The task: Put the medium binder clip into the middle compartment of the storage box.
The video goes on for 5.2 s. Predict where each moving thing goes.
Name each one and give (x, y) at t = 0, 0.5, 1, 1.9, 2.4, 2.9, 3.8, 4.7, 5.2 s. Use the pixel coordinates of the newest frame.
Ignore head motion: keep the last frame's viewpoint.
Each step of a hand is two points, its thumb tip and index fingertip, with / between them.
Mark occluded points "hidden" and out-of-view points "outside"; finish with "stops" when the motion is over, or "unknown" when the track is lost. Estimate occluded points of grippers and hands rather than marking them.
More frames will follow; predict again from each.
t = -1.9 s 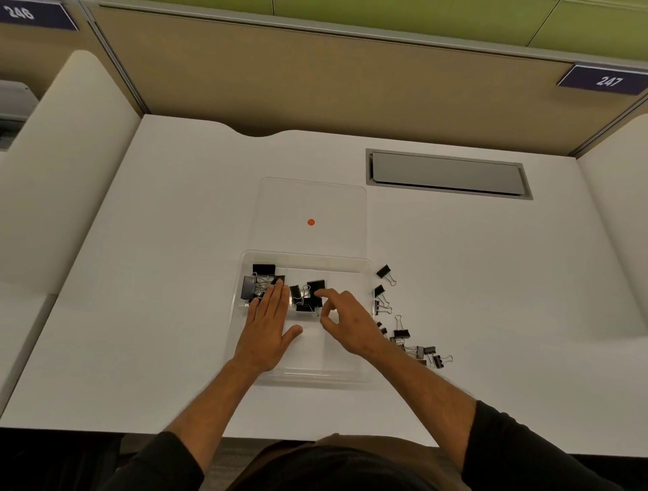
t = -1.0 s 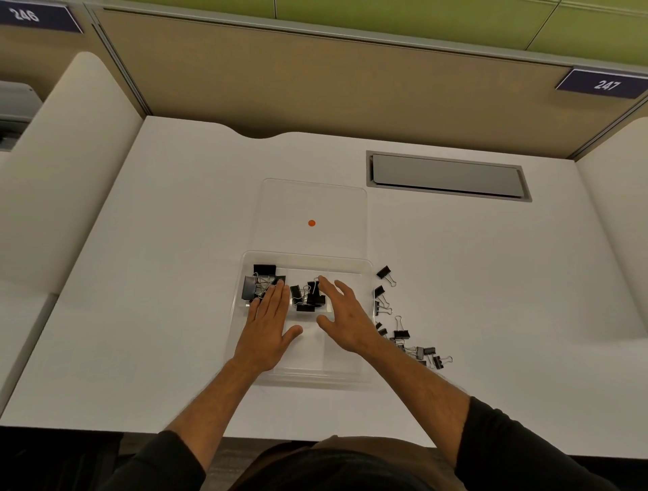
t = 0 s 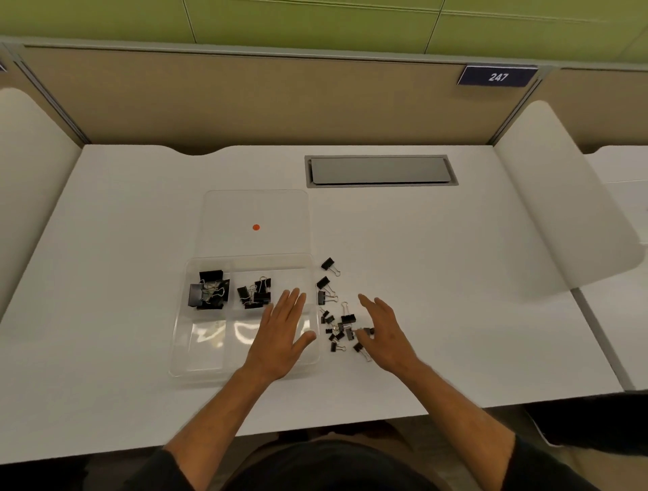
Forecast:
small black binder clip: (348, 317) (348, 317) (348, 319) (364, 312) (376, 312) (379, 304) (313, 291) (298, 298) (299, 298)
small black binder clip: (324, 283) (324, 283) (324, 283) hidden hidden (343, 291) (289, 293) (276, 294) (291, 295)
left hand: (313, 331)/(302, 295) (327, 332)/(311, 300) (319, 311)/(308, 283) (316, 290)/(323, 275) (321, 289)/(327, 280) (330, 293)/(338, 292) (279, 287)/(281, 299) (265, 284)/(267, 293) (284, 286)/(282, 292)
right hand: (360, 329)/(362, 296) (375, 325)/(369, 306) (359, 320)/(350, 312) (365, 318)/(369, 310) (378, 315)/(378, 306) (379, 309)/(384, 277) (306, 299)/(318, 262) (297, 297)/(308, 262) (333, 299)/(344, 269)

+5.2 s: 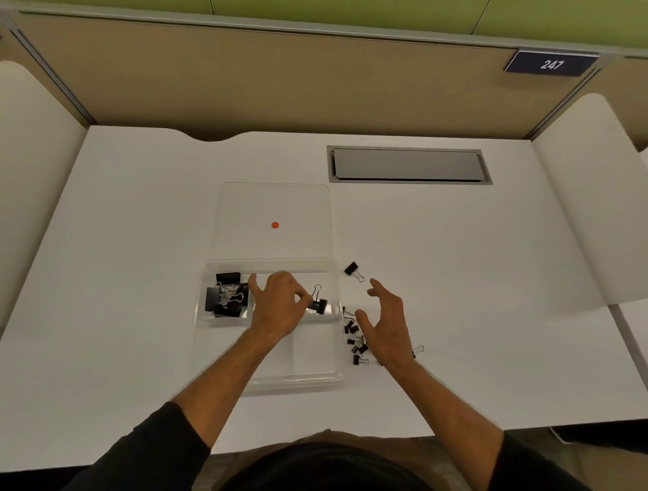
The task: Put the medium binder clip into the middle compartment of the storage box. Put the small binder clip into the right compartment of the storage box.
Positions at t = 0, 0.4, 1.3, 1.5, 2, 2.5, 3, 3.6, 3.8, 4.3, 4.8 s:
small black binder clip: (352, 269) (352, 269) (350, 272) (351, 282) (336, 284) (306, 287) stops
left hand: (308, 295)/(306, 302) (307, 297)/(306, 294) (301, 300)/(287, 266) (301, 301)/(287, 267) (301, 302)/(287, 268) (301, 301)/(286, 268) (315, 310)/(302, 275) (351, 347)/(338, 309) (354, 349)/(342, 310) (341, 329)/(343, 315) (343, 325)/(347, 312)
right hand: (361, 312)/(374, 281) (370, 317)/(381, 286) (350, 284)/(350, 272) (355, 286)/(350, 277) (327, 286)/(342, 249) (320, 290)/(332, 251) (387, 302)/(386, 278) (444, 334)/(430, 311) (443, 332)/(431, 313) (447, 349)/(440, 329) (452, 351)/(444, 333)

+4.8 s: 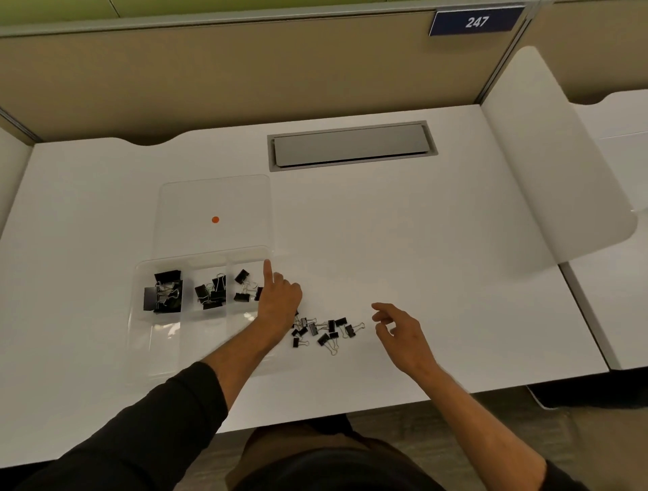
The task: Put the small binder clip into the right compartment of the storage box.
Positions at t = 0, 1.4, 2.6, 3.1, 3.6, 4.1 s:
small black binder clip: hidden (261, 314) (253, 290) (251, 290) (253, 283) (253, 283)
left hand: (278, 310)/(283, 297) (263, 322)/(244, 288) (221, 339)/(202, 299) (218, 338)/(199, 299) (217, 337)/(198, 300) (258, 344)/(240, 301)
right hand: (380, 325)/(372, 307) (269, 327)/(259, 304) (237, 303)/(241, 288) (244, 292)/(250, 275) (278, 300)/(272, 284) (337, 303)/(335, 292)

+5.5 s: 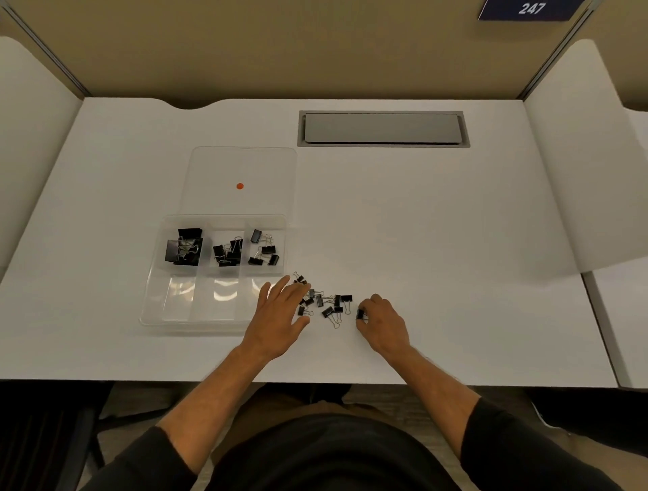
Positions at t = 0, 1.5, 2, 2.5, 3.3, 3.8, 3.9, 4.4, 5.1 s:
little black binder clip: (361, 314) (369, 307) (332, 292) (249, 289) (214, 277) (190, 288) (185, 290) (189, 298) (189, 298)
little black binder clip: (320, 301) (323, 308) (296, 296) (207, 291) (186, 293) stops
left hand: (308, 313)/(308, 283) (317, 319)/(311, 310) (292, 301)/(288, 292) (205, 297)/(199, 290) (173, 311)/(175, 296) (166, 302)/(164, 273) (163, 301)/(158, 269) (175, 304)/(166, 269) (277, 309)/(274, 275)
right hand: (362, 319)/(363, 312) (370, 315)/(368, 305) (326, 301)/(326, 292) (236, 297)/(237, 286) (197, 282)/(198, 272) (169, 293)/(171, 283) (163, 296)/(165, 285) (207, 289)/(204, 268) (330, 302)/(327, 285)

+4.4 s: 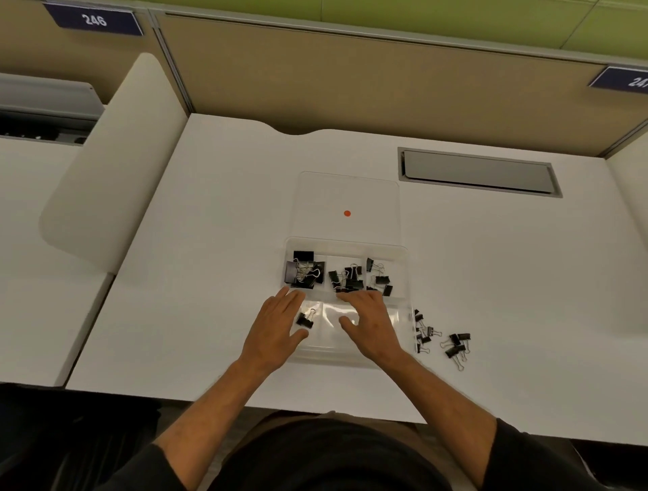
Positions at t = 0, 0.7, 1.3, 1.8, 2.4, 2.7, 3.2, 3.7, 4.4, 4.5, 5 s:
little black binder clip: hidden hidden hidden (461, 344) (457, 346) (470, 338) (491, 341) (478, 332) (360, 312) (353, 311) (335, 310)
little black binder clip: (453, 353) (453, 353) (453, 353) (453, 353) (453, 353) (453, 353) (453, 379) (459, 356) (306, 318) (304, 319) (299, 313)
little black binder clip: (465, 337) (465, 337) (461, 339) (462, 347) hidden hidden hidden hidden (484, 354) stops
left hand: (310, 329)/(303, 292) (420, 345)/(415, 309) (437, 356)/(430, 322) (445, 356)/(440, 325) (439, 361)/(442, 336) (427, 376)/(446, 359) (428, 378)/(448, 372) (452, 357)/(458, 348) (304, 329)/(309, 317) (301, 329)/(305, 318) (297, 329)/(300, 306)
right hand: (346, 317)/(343, 295) (467, 341)/(462, 323) (472, 350)/(458, 332) (472, 348)/(467, 339) (454, 351)/(451, 347) (466, 346)/(466, 337) (488, 350)/(490, 340) (476, 340)/(480, 332) (358, 320)/(359, 311) (352, 320)/(353, 311) (330, 317)/(330, 307)

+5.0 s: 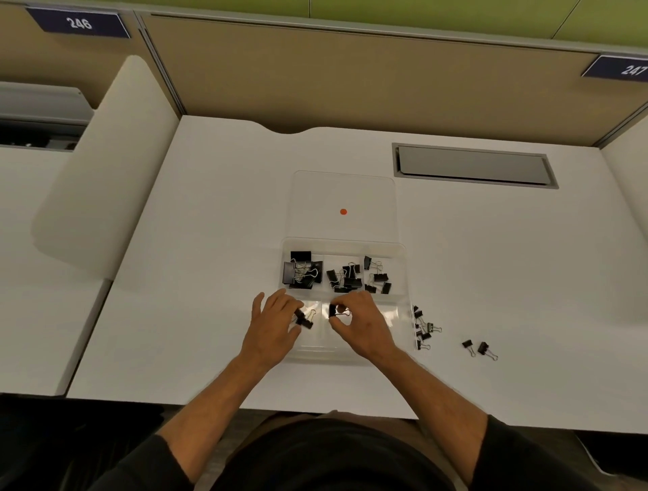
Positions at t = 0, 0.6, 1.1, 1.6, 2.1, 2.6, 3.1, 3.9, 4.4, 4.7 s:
little black binder clip: (334, 310) (306, 303) stops
little black binder clip: (485, 349) (485, 349) (485, 349) (485, 349) (485, 349) (485, 349) (485, 349) (485, 349) (484, 349) (474, 329)
left hand: (297, 330)/(299, 307) (300, 328)/(298, 297) (357, 331)/(357, 300) (420, 337)/(419, 307) (436, 342)/(435, 312) (433, 343)/(433, 313) (429, 342)/(430, 313) (422, 340)/(419, 332) (425, 341)/(427, 327) (419, 337)/(416, 308)
right hand: (330, 317)/(329, 307) (322, 321)/(321, 296) (391, 329)/(388, 315) (482, 338)/(475, 329) (489, 346)/(486, 333) (471, 348)/(464, 335) (496, 345)/(477, 315) (510, 353)/(507, 337) (487, 358)/(488, 350) (474, 338)/(476, 330)

